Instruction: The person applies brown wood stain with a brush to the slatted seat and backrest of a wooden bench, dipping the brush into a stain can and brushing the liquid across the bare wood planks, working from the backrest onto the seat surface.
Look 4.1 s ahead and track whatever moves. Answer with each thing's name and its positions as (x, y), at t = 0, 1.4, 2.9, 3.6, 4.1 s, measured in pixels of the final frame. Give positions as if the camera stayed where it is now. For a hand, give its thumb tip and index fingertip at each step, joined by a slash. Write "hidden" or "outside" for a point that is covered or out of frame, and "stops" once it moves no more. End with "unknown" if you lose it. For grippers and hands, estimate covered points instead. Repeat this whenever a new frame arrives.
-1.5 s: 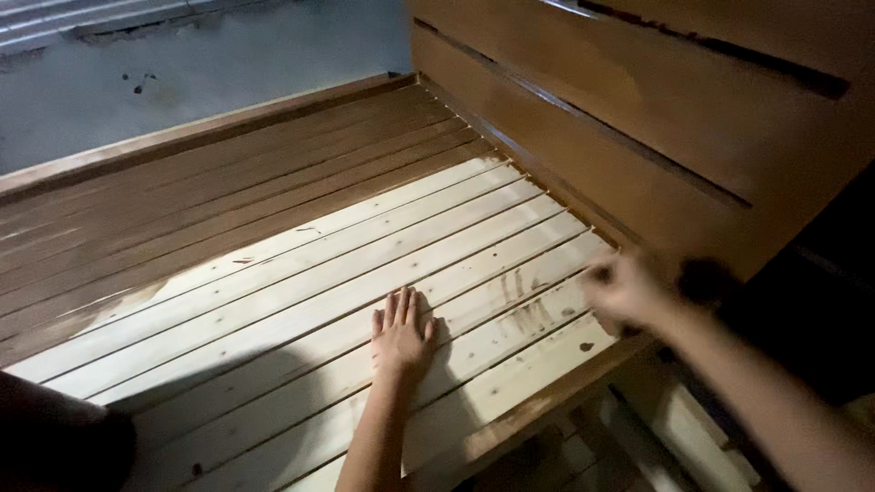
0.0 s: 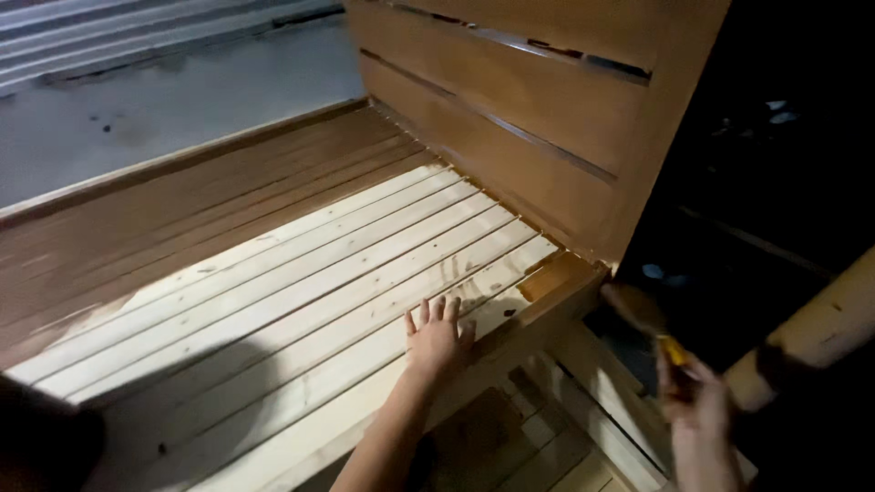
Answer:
paintbrush with yellow and black handle: (662, 342) (647, 312) (644, 340) (687, 262) (654, 316)
right hand: (686, 345)/(670, 334) (649, 319)/(654, 323) (641, 337)/(652, 339) (697, 282)/(698, 277) (657, 327)/(665, 333)

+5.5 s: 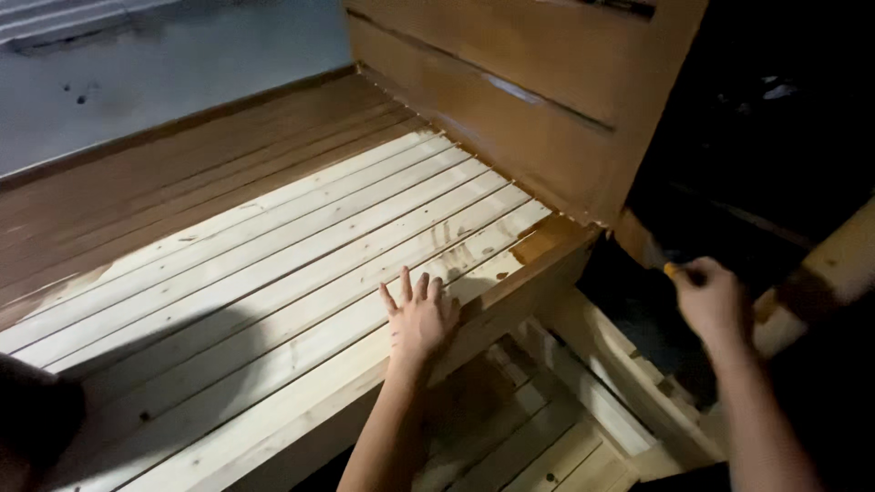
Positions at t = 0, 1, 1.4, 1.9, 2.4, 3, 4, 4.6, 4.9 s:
paintbrush with yellow and black handle: (664, 265) (666, 286) (629, 283) (649, 295) (662, 250) (551, 229) (497, 230) (457, 265) (534, 210)
left hand: (455, 301)/(435, 279) (454, 301)/(431, 279) (452, 302)/(430, 280) (452, 300)/(431, 279) (446, 300)/(426, 278) (418, 312)/(390, 285) (361, 297)/(333, 275) stops
right hand: (672, 273)/(679, 273) (672, 290)/(679, 288) (634, 288)/(643, 287) (659, 302)/(669, 306) (677, 266)/(688, 264) (536, 230)/(540, 224) (439, 226)/(441, 223) (416, 265)/(416, 266) (543, 167)/(543, 172)

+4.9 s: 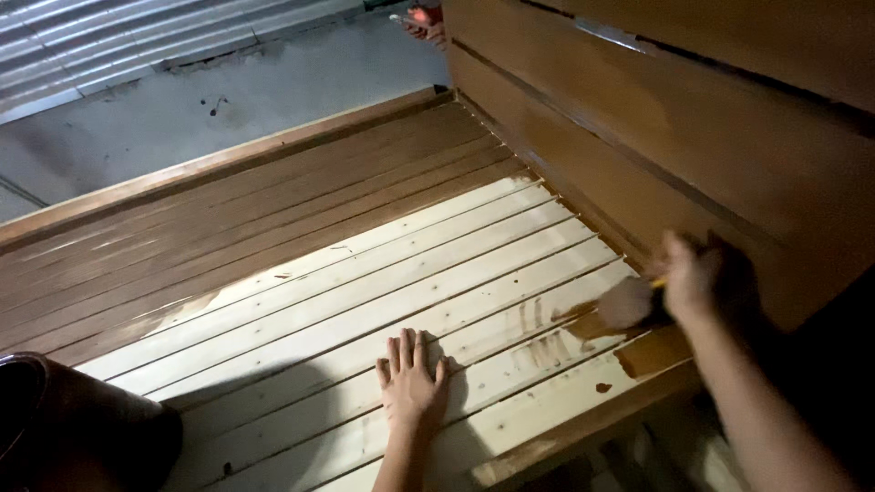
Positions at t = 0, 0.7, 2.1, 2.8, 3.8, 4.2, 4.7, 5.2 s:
paintbrush with yellow and black handle: (654, 286) (547, 310) (562, 268) (507, 289) (490, 271) (566, 229) (593, 296) (570, 323)
left hand: (444, 359)/(417, 329) (434, 362)/(414, 331) (428, 347)/(405, 321) (424, 333)/(404, 309) (420, 328)/(399, 305) (420, 333)/(401, 308) (415, 383)/(391, 348) (434, 389)/(404, 348)
right hand: (672, 238)/(672, 242) (541, 265)/(542, 289) (539, 266)/(545, 267) (458, 292)/(457, 289) (487, 248)/(487, 264) (559, 198)/(572, 202) (605, 301)/(607, 290) (582, 322)/(581, 315)

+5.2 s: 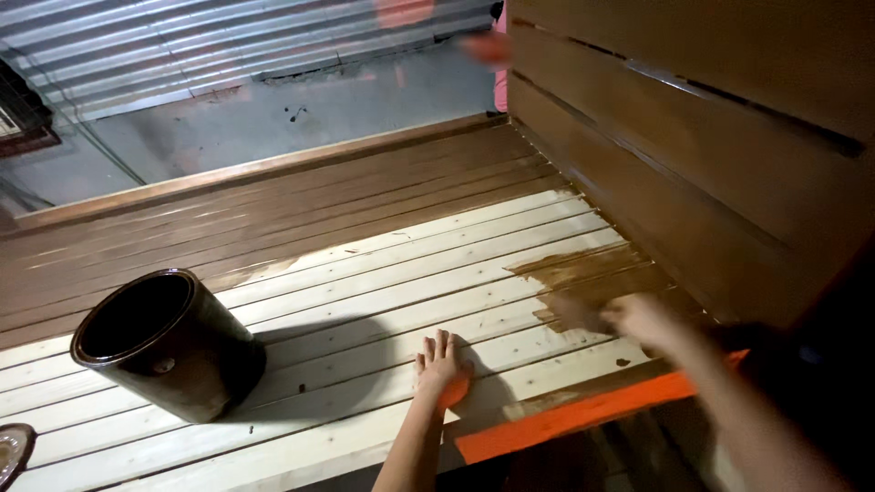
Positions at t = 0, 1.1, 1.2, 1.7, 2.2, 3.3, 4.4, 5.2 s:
paintbrush with yellow and black handle: (602, 320) hidden hidden (635, 279) (446, 283) (242, 235) (272, 240) (521, 264)
open metal can of brown stain: (170, 346) (170, 346) (170, 346) (170, 346) (170, 346) (228, 323) (202, 326) (202, 326)
left hand: (475, 360)/(451, 324) (476, 371)/(459, 332) (477, 373)/(460, 333) (438, 373)/(419, 342) (243, 397)/(189, 391) (240, 353)/(171, 340) (216, 358)/(156, 338) (350, 368)/(302, 331)
right hand: (613, 319)/(612, 315) (610, 330)/(611, 341) (569, 342)/(573, 353) (629, 282)/(637, 265) (469, 281)/(457, 280) (252, 228)/(264, 221) (282, 208)/(290, 214) (574, 232)/(540, 247)

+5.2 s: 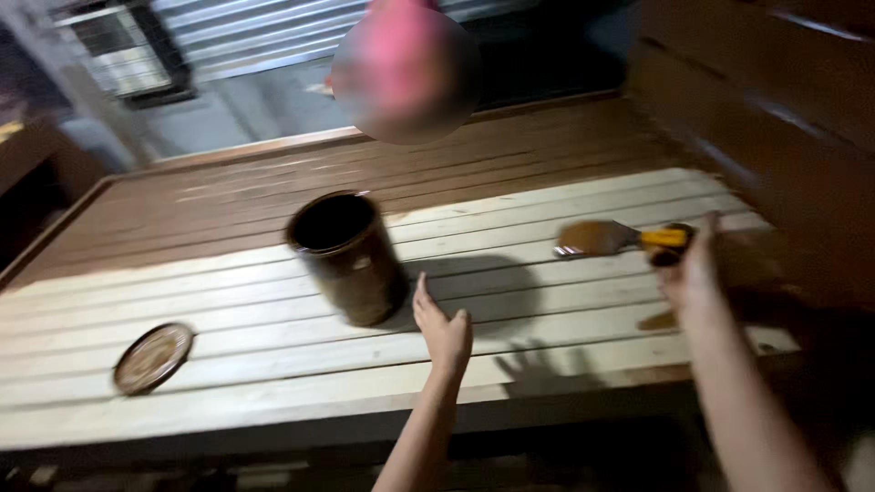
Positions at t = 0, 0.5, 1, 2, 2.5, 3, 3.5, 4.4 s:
paintbrush with yellow and black handle: (643, 238) (828, 301) (695, 311) (739, 308) (739, 312) (784, 312) (783, 306) (834, 306)
left hand: (463, 314)/(423, 274) (583, 340)/(551, 293) (563, 339)/(533, 305) (558, 344)/(532, 313) (561, 346)/(535, 313) (561, 345)/(535, 313) (561, 343)/(537, 312) (537, 328)/(520, 303)
right hand: (713, 208)/(666, 223) (815, 268)/(830, 275) (697, 273)/(704, 287) (740, 272)/(752, 285) (731, 303)/(723, 301) (772, 313)/(770, 303) (768, 305)/(774, 299) (839, 264)/(850, 280)

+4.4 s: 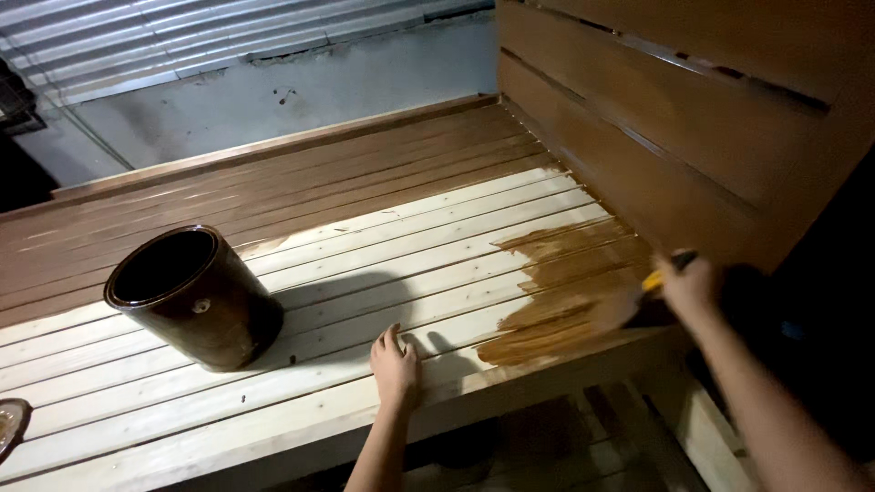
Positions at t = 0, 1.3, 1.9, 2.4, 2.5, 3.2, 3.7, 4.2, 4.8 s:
paintbrush with yellow and black handle: (648, 283) (529, 319) (613, 258) (447, 346) (470, 313) (459, 327) (633, 262) (462, 332) (653, 235)
right hand: (648, 247)/(656, 260) (526, 308)/(522, 312) (597, 261)/(605, 245) (447, 332)/(453, 329) (462, 307)/(470, 307) (448, 313)/(460, 317) (625, 238)/(638, 243) (453, 318)/(457, 316) (626, 227)/(638, 233)

